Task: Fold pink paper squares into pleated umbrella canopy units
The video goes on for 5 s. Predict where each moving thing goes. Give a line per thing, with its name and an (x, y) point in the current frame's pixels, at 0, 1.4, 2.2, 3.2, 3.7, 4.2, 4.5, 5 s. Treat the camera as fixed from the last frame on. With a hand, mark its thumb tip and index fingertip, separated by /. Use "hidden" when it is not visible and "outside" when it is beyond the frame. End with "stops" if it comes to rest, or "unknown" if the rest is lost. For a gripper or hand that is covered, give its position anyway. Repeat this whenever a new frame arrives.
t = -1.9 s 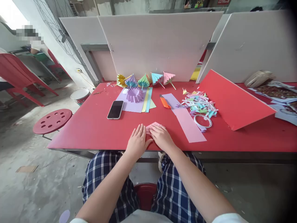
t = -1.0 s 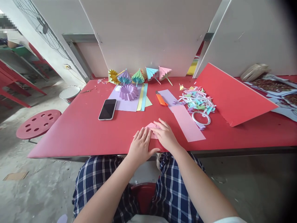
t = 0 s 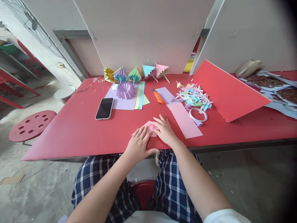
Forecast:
folded pink paper: (149, 129) (147, 130) (139, 107) (137, 107) (140, 107) (139, 107) (139, 106) (131, 112)
left hand: (158, 152)/(152, 132) (140, 148)/(130, 134) (137, 116)/(139, 119) (136, 115)/(132, 117) (141, 118)/(139, 117) (141, 118)/(138, 114) (141, 117)/(139, 113) (137, 117)/(138, 115)
right hand: (154, 128)/(149, 123) (153, 130)/(149, 124) (163, 101)/(156, 98) (140, 114)/(138, 112) (140, 114)/(140, 110) (142, 112)/(139, 110) (142, 112)/(140, 110) (139, 116)/(136, 114)

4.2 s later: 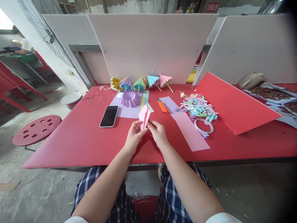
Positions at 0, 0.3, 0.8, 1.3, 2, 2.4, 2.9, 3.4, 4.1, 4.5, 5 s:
folded pink paper: (145, 116) (145, 116) (136, 121) (137, 121) (144, 123) (149, 119) (149, 125) (151, 127) (151, 128) (152, 126) (151, 131)
left hand: (147, 128)/(143, 123) (146, 127)/(144, 122) (143, 127)/(143, 125) (142, 127)/(143, 124) (145, 128)/(143, 123) (148, 129)/(143, 121) (145, 132)/(143, 120) (148, 132)/(146, 132) (143, 129)/(141, 122) (139, 126)/(137, 120) (130, 124)/(129, 117)
right hand: (147, 122)/(144, 119) (148, 122)/(145, 119) (145, 126)/(141, 124) (146, 126)/(143, 122) (145, 125)/(144, 123) (147, 124)/(147, 124) (156, 119)/(158, 123) (164, 115)/(161, 114) (155, 127)/(155, 115) (157, 124)/(158, 113) (156, 129)/(155, 118)

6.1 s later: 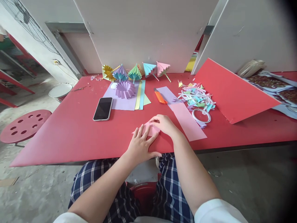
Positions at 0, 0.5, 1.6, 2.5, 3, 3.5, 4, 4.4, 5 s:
folded pink paper: (150, 129) (151, 129) (149, 129) (150, 129) (153, 132) (153, 132) (152, 132) (148, 133) (147, 134)
left hand: (162, 157)/(158, 132) (157, 150)/(152, 129) (137, 141)/(133, 135) (156, 157)/(151, 132) (160, 164)/(154, 136) (160, 164)/(157, 138) (153, 158)/(147, 135) (146, 156)/(143, 134) (146, 141)/(145, 137)
right hand: (151, 123)/(149, 123) (150, 125)/(148, 123) (153, 127)/(148, 123) (157, 133)/(152, 124) (159, 150)/(156, 139) (161, 146)/(158, 142) (159, 140)/(153, 138) (150, 137)/(145, 128) (148, 139)/(146, 129)

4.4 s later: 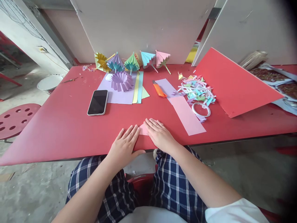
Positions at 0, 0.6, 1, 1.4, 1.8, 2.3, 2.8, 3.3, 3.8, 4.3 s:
left hand: (145, 151)/(142, 129) (145, 137)/(143, 132) (141, 132)/(143, 133) (140, 130)/(142, 127) (140, 130)/(142, 129) (137, 133)/(142, 132) (138, 138)/(142, 139) (139, 133)/(138, 136) (133, 134)/(131, 138) (157, 159)/(150, 135)
right hand: (149, 132)/(143, 123) (147, 134)/(144, 123) (150, 131)/(147, 131) (149, 125)/(143, 124) (151, 123)/(145, 123) (148, 129)/(145, 129) (151, 134)/(150, 138) (150, 131)/(151, 134) (150, 129)/(150, 132) (150, 129)/(150, 131)

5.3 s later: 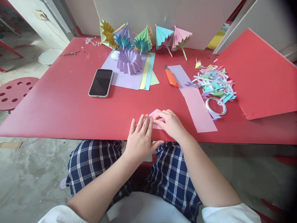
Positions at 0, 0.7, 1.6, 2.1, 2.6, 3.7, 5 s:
left hand: (164, 141)/(154, 119) (159, 143)/(152, 122) (154, 138)/(149, 123) (154, 138)/(150, 123) (154, 138)/(151, 123) (149, 137)/(145, 124) (147, 142)/(143, 127)

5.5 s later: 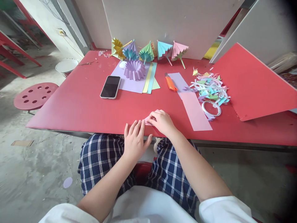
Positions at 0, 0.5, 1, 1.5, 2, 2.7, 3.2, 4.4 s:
left hand: (150, 135)/(145, 121) (149, 135)/(146, 123) (145, 134)/(143, 123) (139, 134)/(136, 123) (140, 134)/(137, 123) (140, 135)/(140, 125) (140, 133)/(139, 124) (135, 123)/(136, 124)

